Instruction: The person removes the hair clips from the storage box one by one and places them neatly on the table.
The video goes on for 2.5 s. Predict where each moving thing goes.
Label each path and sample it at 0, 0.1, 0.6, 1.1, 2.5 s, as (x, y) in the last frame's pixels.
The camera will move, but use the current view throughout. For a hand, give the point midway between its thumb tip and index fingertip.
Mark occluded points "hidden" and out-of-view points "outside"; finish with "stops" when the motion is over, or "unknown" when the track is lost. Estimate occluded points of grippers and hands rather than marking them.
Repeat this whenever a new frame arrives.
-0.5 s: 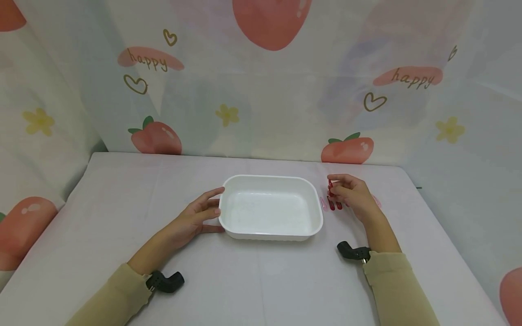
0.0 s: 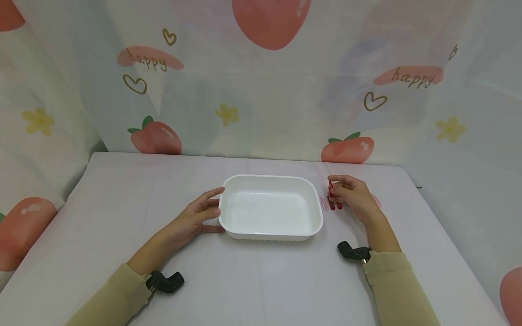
red snap hair clip: (329, 187) (330, 187) (336, 185) (373, 188) (383, 199)
right hand: (339, 183) (339, 183) (345, 181) (380, 182) (397, 193)

